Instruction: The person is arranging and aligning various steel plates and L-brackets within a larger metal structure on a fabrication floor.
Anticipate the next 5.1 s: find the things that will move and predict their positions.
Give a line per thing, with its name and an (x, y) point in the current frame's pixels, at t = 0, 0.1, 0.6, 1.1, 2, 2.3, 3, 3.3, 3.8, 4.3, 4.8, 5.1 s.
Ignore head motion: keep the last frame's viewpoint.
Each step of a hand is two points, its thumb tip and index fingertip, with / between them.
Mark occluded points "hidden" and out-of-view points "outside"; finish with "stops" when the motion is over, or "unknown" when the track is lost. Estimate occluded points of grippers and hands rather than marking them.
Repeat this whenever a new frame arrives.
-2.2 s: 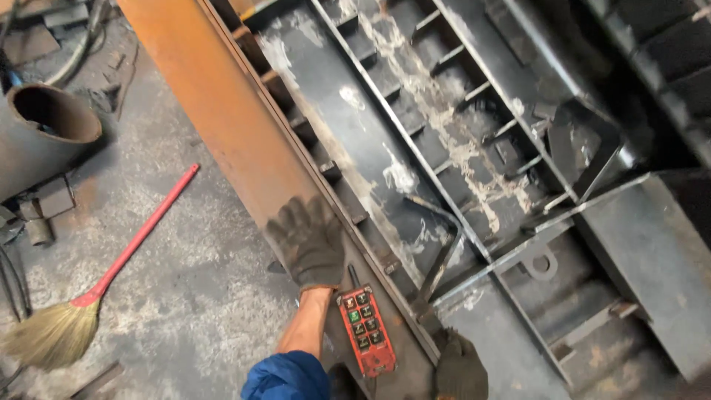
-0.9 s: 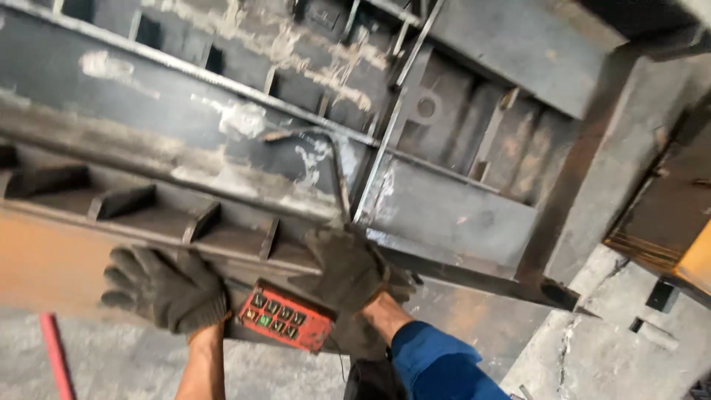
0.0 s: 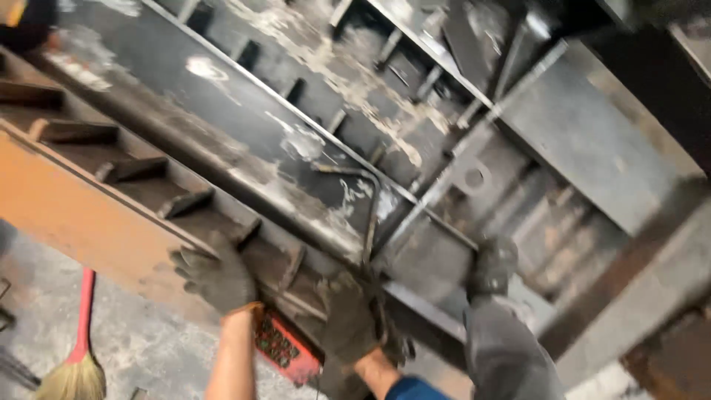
long ribbed steel beam with end ring: (128, 172) (128, 172) (128, 172) (128, 172) (128, 172) (128, 172) (252, 248) (255, 249) (275, 210) (279, 208) (270, 189) (296, 166)
left hand: (219, 241)/(177, 250) (228, 241)/(174, 269) (211, 255)/(141, 280) (203, 270)/(140, 295) (241, 278)/(176, 310) (260, 277)/(193, 302) (242, 272)/(187, 293) (226, 287)/(192, 286) (226, 289)/(192, 292) (224, 304)/(194, 302) (207, 291)/(224, 291) (210, 289)/(224, 289)
right hand: (288, 311)/(307, 276) (283, 310)/(303, 277) (289, 346)/(302, 312) (306, 372)/(307, 331) (331, 382)/(316, 335) (348, 373)/(337, 333) (392, 339)/(404, 352) (391, 341)/(406, 363) (420, 291)/(424, 301) (418, 314)/(423, 289) (439, 288)/(447, 289) (479, 246)/(479, 247)

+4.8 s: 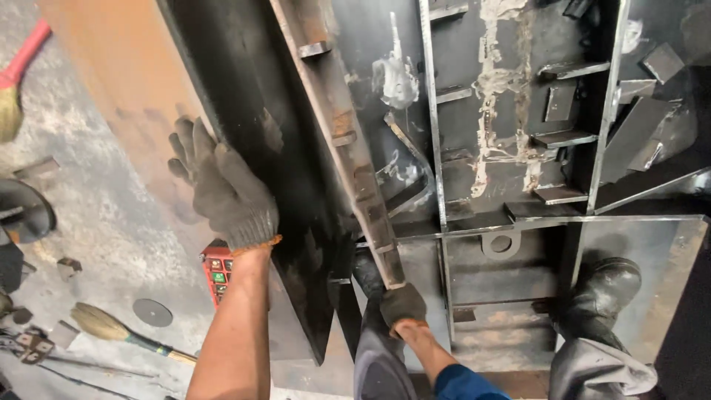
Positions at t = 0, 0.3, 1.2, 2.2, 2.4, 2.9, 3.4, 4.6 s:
long ribbed steel beam with end ring: (328, 94) (375, 98) (396, 98) stops
wide dark steel L-bracket: (672, 182) (672, 182) (672, 182) (672, 182) (672, 182) (609, 56) (629, 77) (643, 66)
left hand: (227, 152)/(236, 161) (235, 155)/(241, 161) (235, 161)/(199, 143) (224, 141)/(207, 123) (274, 183)/(263, 163) (297, 219)/(287, 214) (274, 208)/(274, 210) (338, 184)/(299, 178)
right hand: (389, 289)/(393, 294) (456, 290)/(452, 289) (456, 299)/(453, 285) unknown

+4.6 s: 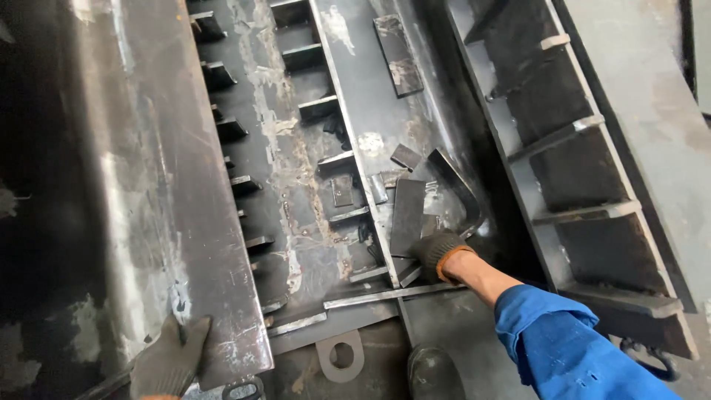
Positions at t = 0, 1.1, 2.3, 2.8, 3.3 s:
long ribbed steel beam with end ring: (172, 144) (172, 144) (172, 144) (157, 229) (155, 241)
wide dark steel L-bracket: (462, 211) (454, 189) hidden (363, 201) (363, 201)
left hand: (207, 319)/(171, 317) (205, 328)/(178, 341) (213, 356)/(178, 339) (212, 379)/(221, 377) (219, 382)/(224, 377)
right hand: (427, 267)/(419, 258) (427, 201)/(428, 195) unknown

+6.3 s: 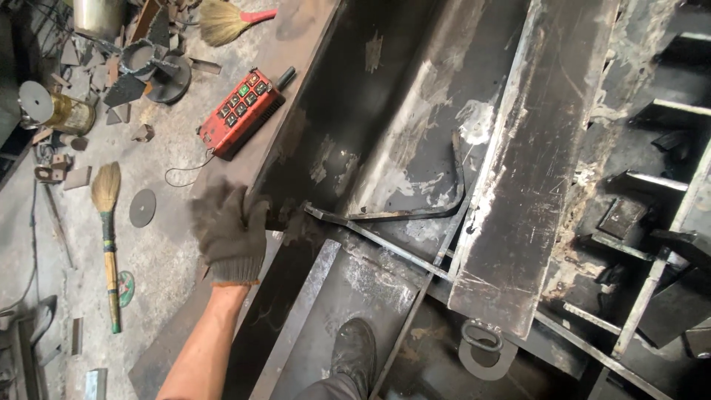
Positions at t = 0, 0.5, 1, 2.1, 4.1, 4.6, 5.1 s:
long ribbed steel beam with end ring: (539, 133) (539, 133) (539, 133) (567, 72) (578, 82) (569, 96) (569, 96)
left hand: (263, 204)/(231, 186) (254, 197)/(239, 198) (261, 194)/(245, 205) (256, 189)/(250, 183) unknown

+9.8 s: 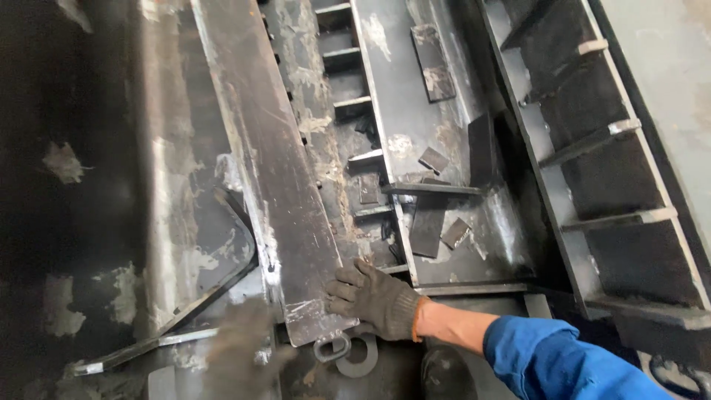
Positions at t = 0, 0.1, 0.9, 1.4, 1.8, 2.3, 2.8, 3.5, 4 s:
long ribbed steel beam with end ring: (267, 139) (265, 139) (247, 129) stops
right hand: (351, 337)/(329, 306) (354, 335)/(328, 305) (385, 304)/(352, 271) (372, 312)/(350, 277) (373, 317)/(354, 275) (370, 307)/(354, 270) (367, 308)/(354, 271) (364, 305)/(357, 267) (348, 308)/(357, 278)

